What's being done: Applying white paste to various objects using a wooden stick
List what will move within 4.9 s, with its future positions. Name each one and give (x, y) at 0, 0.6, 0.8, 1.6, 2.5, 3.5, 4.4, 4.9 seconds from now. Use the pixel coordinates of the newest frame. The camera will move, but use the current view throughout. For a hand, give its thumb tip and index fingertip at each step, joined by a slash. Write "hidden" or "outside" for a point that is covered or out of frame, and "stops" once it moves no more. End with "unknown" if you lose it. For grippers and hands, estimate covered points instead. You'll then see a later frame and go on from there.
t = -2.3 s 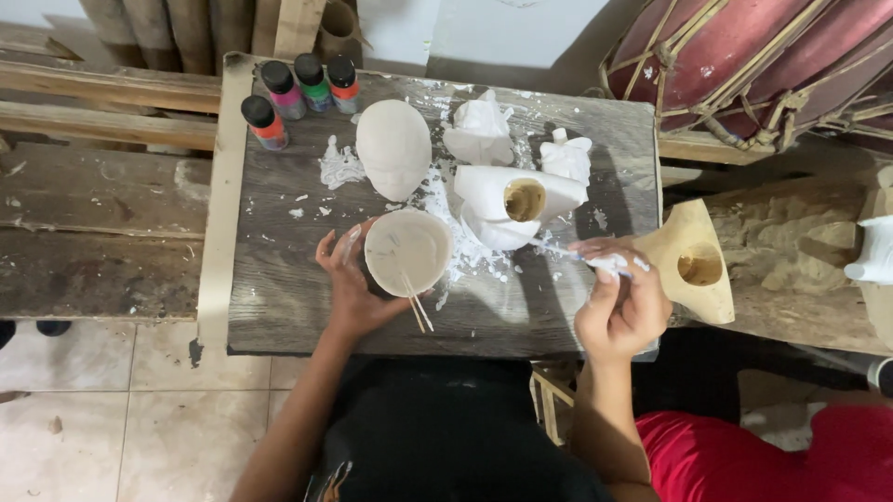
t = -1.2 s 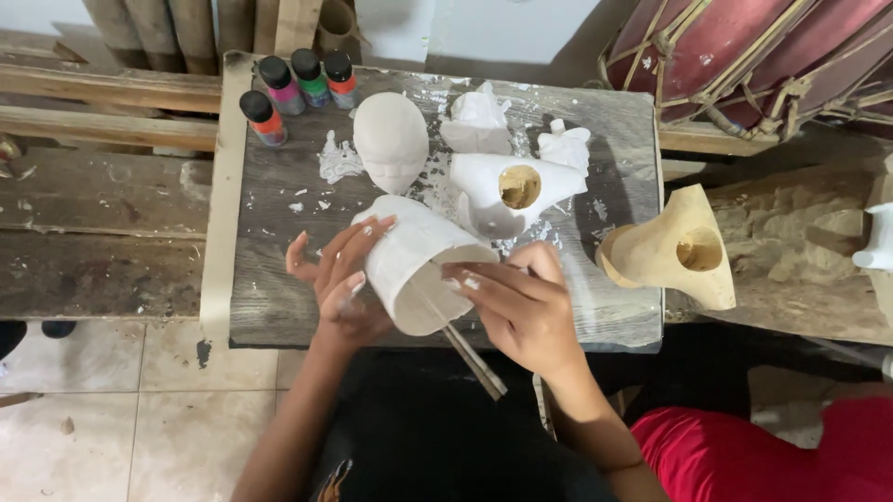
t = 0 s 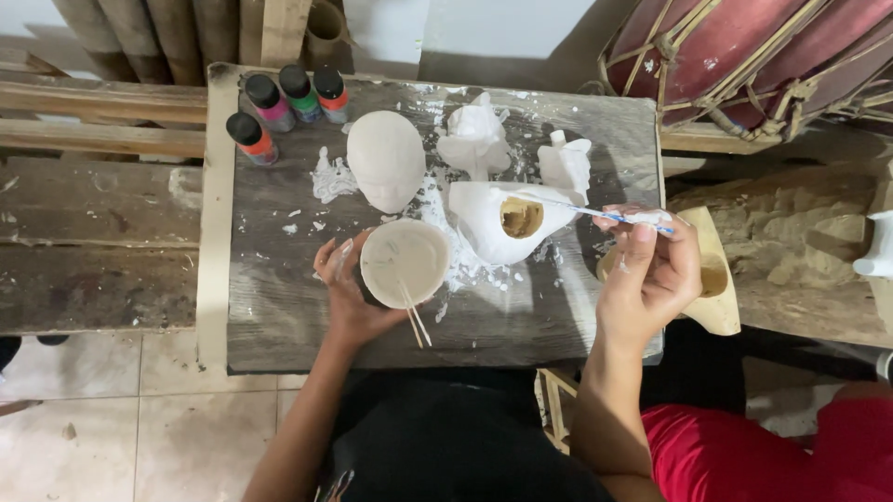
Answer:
thin blue-handled brush coated in white paste: (589, 211) (590, 219) (587, 219) (571, 205) (554, 215) (609, 205) (602, 224) (562, 258)
left hand: (423, 302)/(350, 252) (431, 298)/(357, 252) (433, 301)/(358, 252) (431, 305)/(357, 252) (431, 298)/(362, 249) (428, 309)/(386, 237) (433, 309)/(393, 239) (426, 303)/(368, 241)
right hand: (649, 230)/(644, 228) (657, 233)/(647, 230) (650, 233)/(640, 228) (630, 218)/(620, 214) (615, 222)/(605, 219) (665, 218)/(651, 213) (650, 242)/(641, 236) (613, 277)/(597, 272)

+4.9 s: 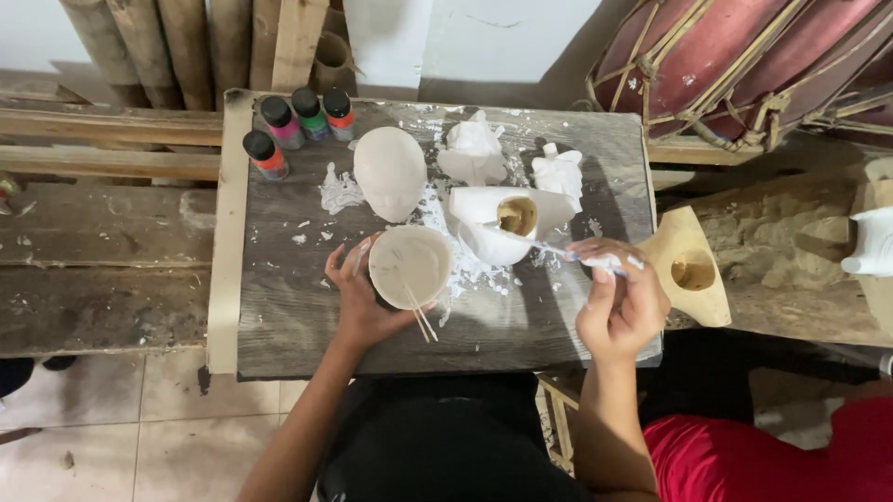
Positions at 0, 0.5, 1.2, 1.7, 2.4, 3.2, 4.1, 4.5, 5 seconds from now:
white paste cup: (410, 266) (409, 269) (446, 303) (456, 303) (437, 297) (409, 279) stops
thin blue-handled brush coated in white paste: (555, 250) (587, 260) (522, 332) (551, 314) (584, 294) (616, 276) (605, 288) stops
left hand: (430, 307)/(374, 247) (431, 305)/(361, 245) (447, 313)/(395, 303) (450, 309)/(429, 306) (456, 327)/(414, 271) (430, 311)/(374, 265) stops
right hand: (603, 264)/(589, 262) (644, 296)/(638, 286) (535, 339)/(518, 338) (487, 319)/(470, 319) (645, 310)/(640, 300) (671, 301)/(664, 296) (650, 313)/(643, 310) stops

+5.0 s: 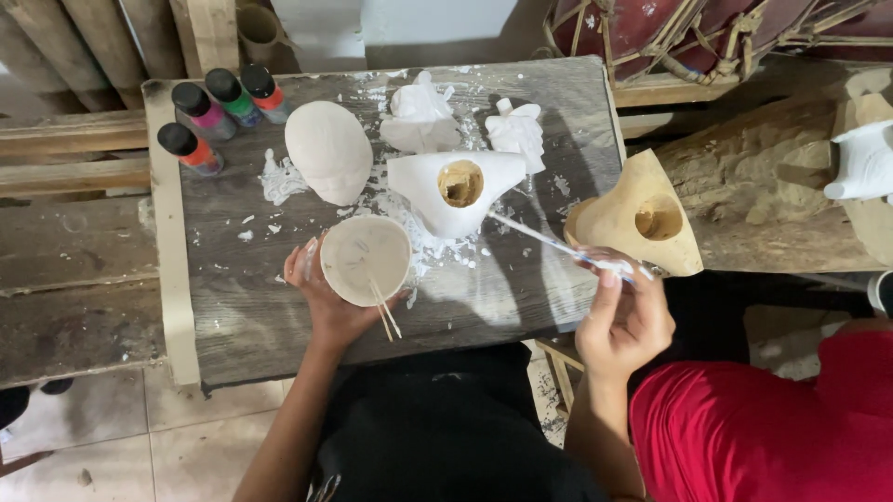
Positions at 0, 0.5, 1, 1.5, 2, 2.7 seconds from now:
white paste cup: (366, 261) (364, 259) (367, 257) (384, 267) (393, 276) (396, 280)
thin blue-handled brush coated in white paste: (560, 245) (561, 243) (558, 240) (566, 271) (575, 261) (587, 248)
left hand: (401, 292)/(319, 250) (399, 289)/(325, 245) (403, 294)/(338, 242) (412, 297)/(350, 239) (413, 280)/(330, 287) (420, 293)/(331, 277)
right hand: (613, 270)/(603, 266) (615, 271)/(605, 268) (611, 270)/(600, 263) (631, 295)/(621, 284) (437, 298)/(423, 306) (662, 275)/(662, 264)

